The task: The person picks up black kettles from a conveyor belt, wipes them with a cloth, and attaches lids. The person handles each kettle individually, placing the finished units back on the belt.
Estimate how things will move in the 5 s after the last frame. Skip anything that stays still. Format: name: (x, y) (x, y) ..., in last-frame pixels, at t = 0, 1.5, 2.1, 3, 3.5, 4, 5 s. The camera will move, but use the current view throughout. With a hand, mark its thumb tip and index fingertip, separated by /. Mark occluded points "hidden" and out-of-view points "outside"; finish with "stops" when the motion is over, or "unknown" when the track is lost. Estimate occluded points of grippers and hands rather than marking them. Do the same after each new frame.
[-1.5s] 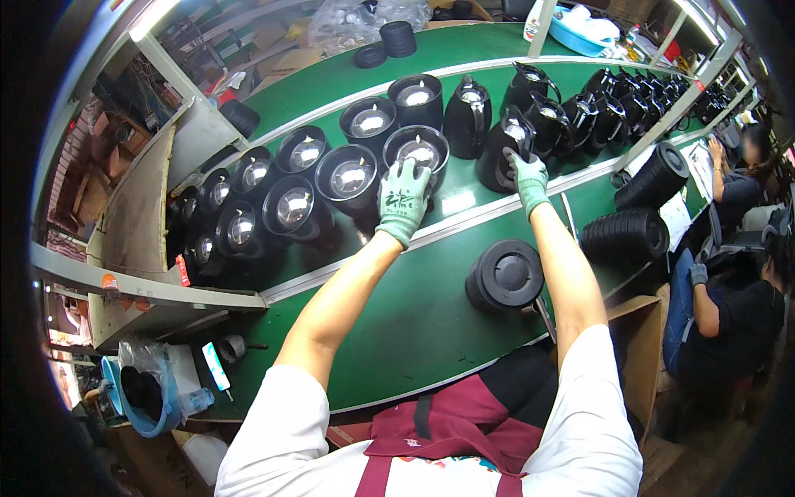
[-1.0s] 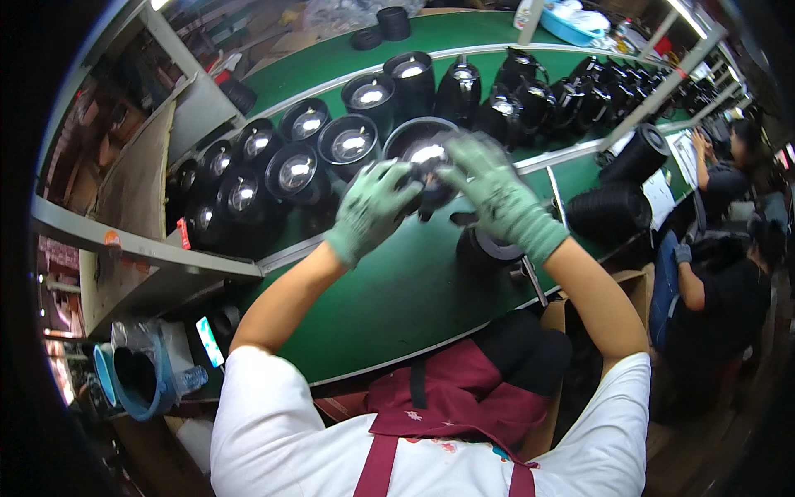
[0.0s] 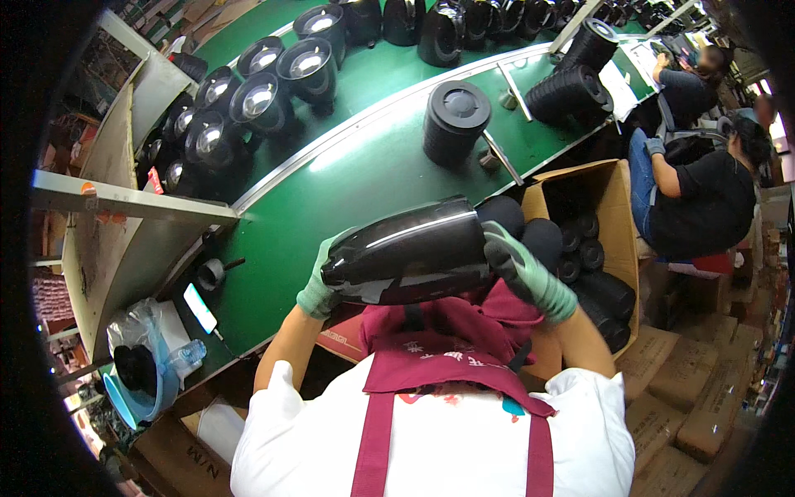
glossy black kettle: (407, 255) (432, 270) (484, 272) (476, 283) (485, 277) (530, 275) (517, 291)
round black base lid: hidden (500, 267) (566, 278) (569, 293) (576, 289) (558, 281) (527, 267)
left hand: (369, 265)/(374, 231) (388, 251)/(399, 233) (432, 258)/(438, 235) (420, 253)/(433, 236) (423, 251)/(437, 237) (510, 296)/(527, 225) (499, 312)/(515, 254)
right hand: (494, 246)/(479, 223) (499, 269)/(484, 236) (558, 272)/(549, 230) (549, 279)/(544, 242) (544, 290)/(542, 256) (513, 293)/(532, 266) (526, 275)/(532, 240)

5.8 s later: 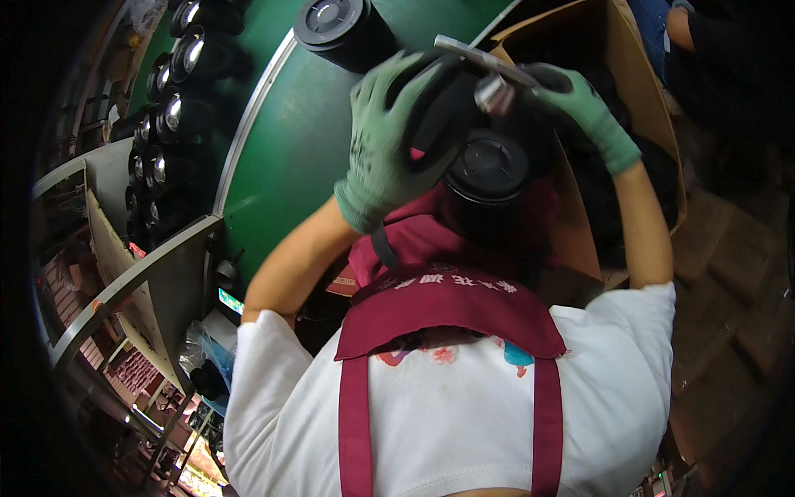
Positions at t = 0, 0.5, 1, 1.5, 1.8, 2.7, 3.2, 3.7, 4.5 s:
glossy black kettle: (488, 196) (488, 196) (488, 196) (488, 196) (488, 196) (488, 196) (488, 196) (480, 194) (433, 176)
round black base lid: (487, 165) (487, 165) (487, 165) (487, 165) (487, 165) (487, 165) (487, 165) (490, 176) (419, 136)
metal T-handle wrench: (492, 75) (509, 152) (478, 169) (472, 167) (472, 169) (470, 174) (474, 173) (541, 67) (442, 8)
left hand: (451, 130)/(457, 66) (491, 132)/(482, 115) (484, 140)/(513, 121) (469, 96)/(448, 76) (471, 170)/(446, 154) (441, 172)/(478, 152) (498, 173)/(521, 177) (449, 180)/(451, 119) (419, 215)/(387, 146)
right hand: (521, 90)/(513, 72) (513, 157)/(515, 114) (452, 231)/(446, 215) (484, 113)/(482, 90) (443, 112)/(442, 94) (483, 196)/(501, 199) (437, 187)/(454, 209) (514, 37)/(505, 43) (514, 159)/(497, 128)

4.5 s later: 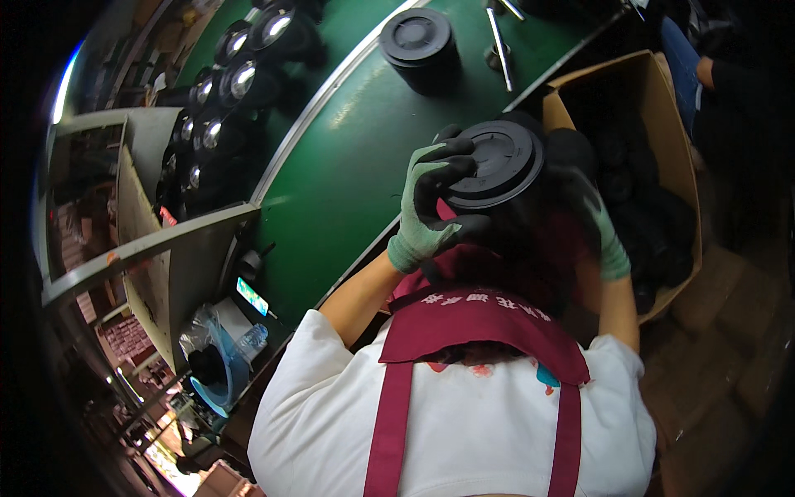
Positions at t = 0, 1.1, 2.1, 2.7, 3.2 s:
glossy black kettle: (497, 199) outside outside stops
glossy black kettle: hidden outside (332, 90) (452, 201) (404, 211)
left hand: (489, 229)/(471, 164) outside (296, 154)/(287, 113) (394, 226)/(397, 178) (366, 213)/(376, 194)
right hand: (565, 194)/(552, 165) outside (397, 139)/(366, 110) (537, 208)/(533, 163) (477, 214)/(464, 174)

